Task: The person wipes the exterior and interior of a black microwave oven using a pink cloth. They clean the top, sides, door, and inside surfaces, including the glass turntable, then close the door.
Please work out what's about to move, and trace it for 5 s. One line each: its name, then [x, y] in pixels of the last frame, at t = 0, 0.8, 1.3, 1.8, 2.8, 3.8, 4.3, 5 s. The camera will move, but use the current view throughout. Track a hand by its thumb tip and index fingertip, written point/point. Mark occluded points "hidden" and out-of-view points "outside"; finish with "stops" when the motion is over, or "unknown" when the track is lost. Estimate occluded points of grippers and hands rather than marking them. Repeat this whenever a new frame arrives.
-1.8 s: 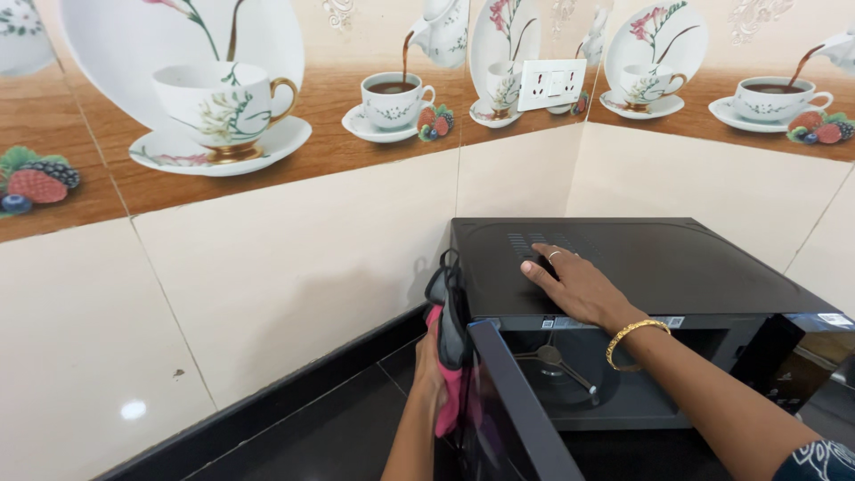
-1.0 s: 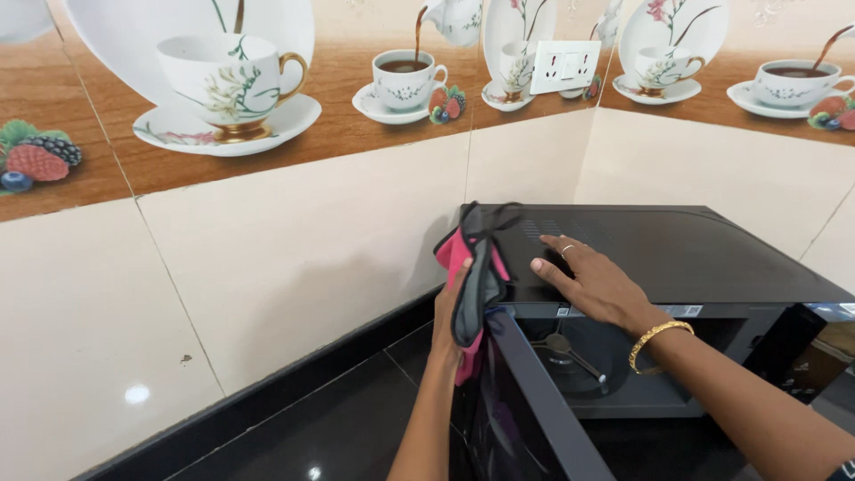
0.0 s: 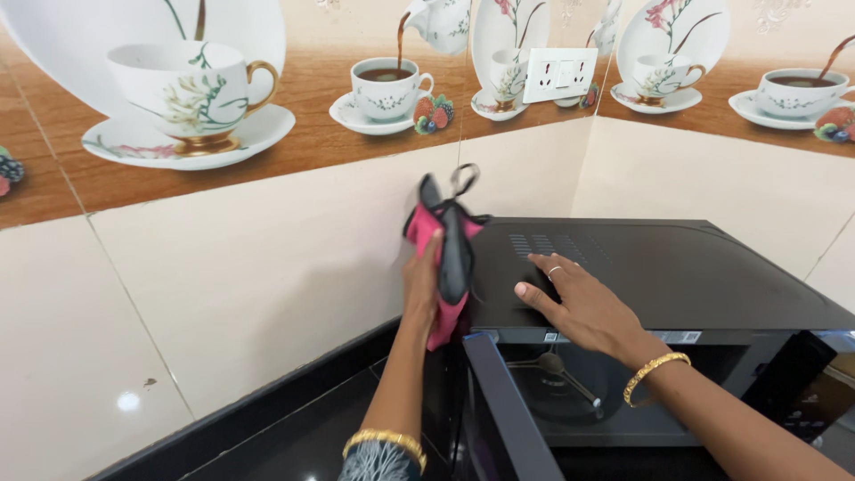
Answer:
pink cloth with grey backing: [445, 261] [435, 358] [429, 391] [440, 291] [606, 281] [789, 313] outside [849, 347]
left hand: [435, 235]/[445, 245] [438, 329]/[448, 328] [422, 350]/[449, 367] [438, 258]/[446, 278] [669, 270]/[631, 261] outside/[804, 304] [818, 286]/[760, 244] [744, 377]/[731, 312]
right hand: [522, 289]/[539, 259] [518, 290]/[541, 260] [520, 285]/[540, 255] [536, 284]/[541, 257] [773, 272]/[770, 250] outside [837, 364]/[854, 279] [842, 400]/[850, 343]

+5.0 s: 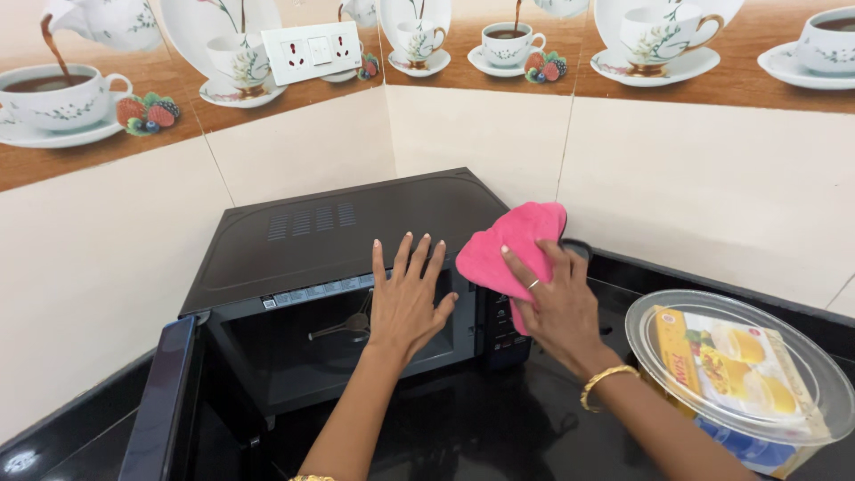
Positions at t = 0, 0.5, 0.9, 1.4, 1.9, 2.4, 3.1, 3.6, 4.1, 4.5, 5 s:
pink cloth with grey backing: [514, 254] [523, 331] [519, 368] [465, 275] [466, 323] [465, 354] [441, 275] [321, 298] [301, 309] [315, 349] [337, 374]
left hand: [454, 297]/[439, 244] [447, 310]/[437, 248] [418, 312]/[409, 251] [375, 315]/[359, 260] [327, 320]/[302, 271] [288, 313]/[251, 276] [223, 291]/[218, 310] [194, 297]/[196, 315] [201, 299]/[206, 315] stops
right hand: [520, 298]/[509, 250] [510, 369]/[477, 330] [514, 399]/[476, 367] [447, 300]/[448, 247] [449, 347]/[449, 304] [465, 376]/[443, 340] [431, 308]/[402, 275] [322, 331]/[278, 298] [276, 349]/[236, 313] [293, 399]/[269, 370] [312, 420]/[289, 394]

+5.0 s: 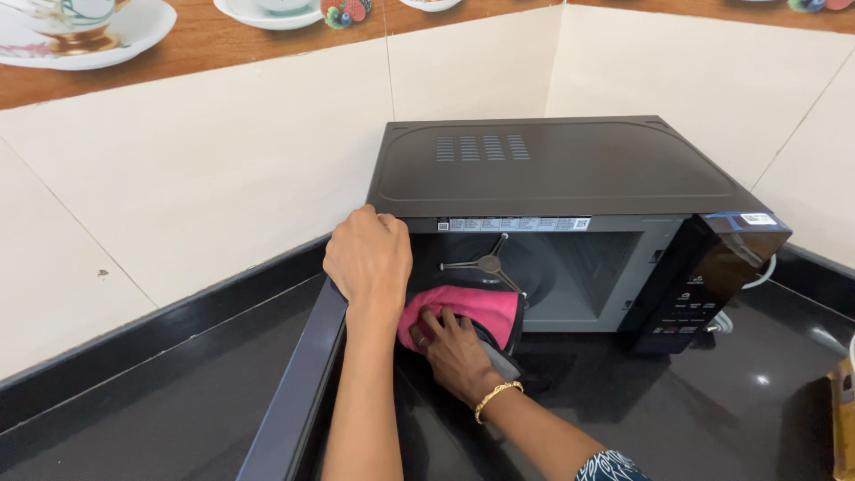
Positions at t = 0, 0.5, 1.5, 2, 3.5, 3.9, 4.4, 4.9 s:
pink cloth with grey backing: [464, 318] [479, 323] [619, 353] [628, 273] [562, 302] [556, 298] [551, 289] [551, 293]
left hand: [379, 214]/[376, 231] [379, 220]/[373, 232] [382, 225]/[372, 230] [381, 226]/[369, 234] [460, 310]/[430, 289] [460, 308]/[429, 286] [461, 306]/[430, 280] [458, 302]/[429, 279]
right hand: [434, 356]/[416, 325] [470, 372]/[434, 334] [600, 364]/[589, 334] [617, 298]/[631, 251] [535, 292]/[545, 279] [534, 283]/[545, 276] [530, 269]/[512, 250] [532, 271]/[515, 261]

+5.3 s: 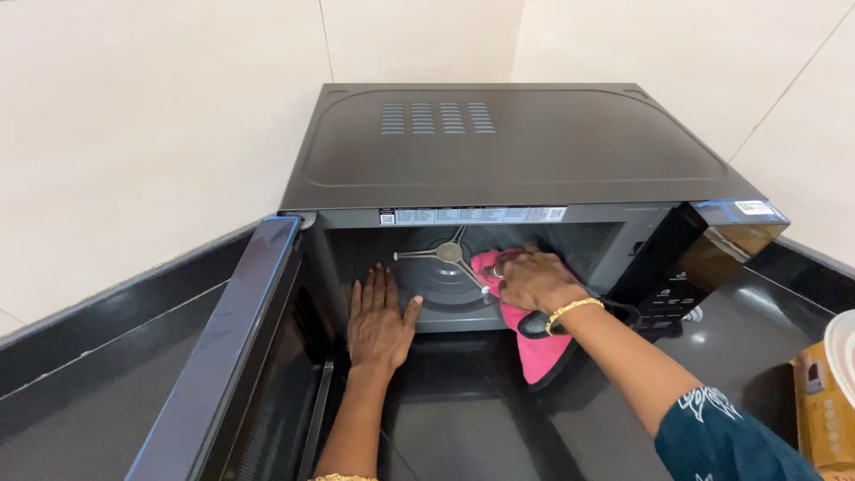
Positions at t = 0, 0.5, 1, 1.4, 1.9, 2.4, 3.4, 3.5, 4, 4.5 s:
pink cloth with grey backing: [530, 310] [524, 292] [519, 277] [520, 287] [535, 319] [528, 301] [520, 280] [521, 287] [539, 316] [494, 334]
right hand: [506, 287]/[495, 271] [502, 272]/[486, 257] [497, 257]/[472, 236] [501, 268]/[477, 248] [507, 295]/[493, 278] [507, 278]/[487, 261] [502, 263]/[473, 246] [504, 269]/[477, 251] [514, 287]/[498, 277] [464, 300]/[454, 284]

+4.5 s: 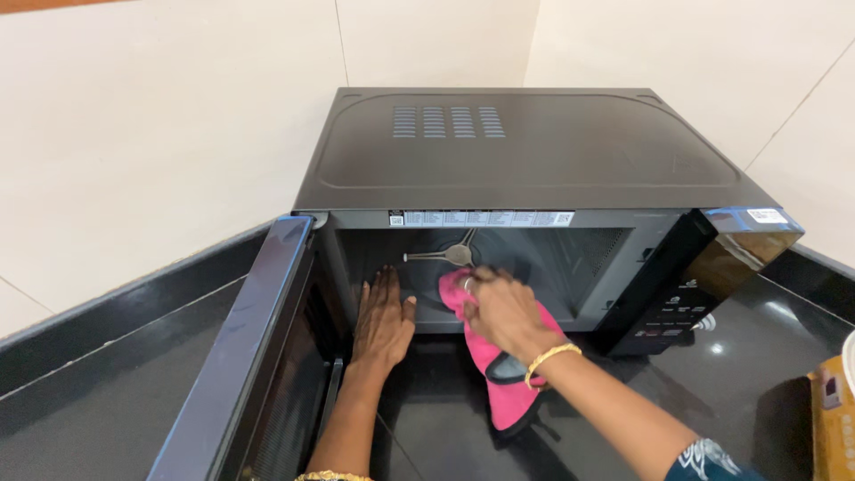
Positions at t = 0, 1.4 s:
pink cloth with grey backing: [501, 341] [491, 325]
right hand: [471, 306]/[462, 289] [446, 308]/[437, 296]

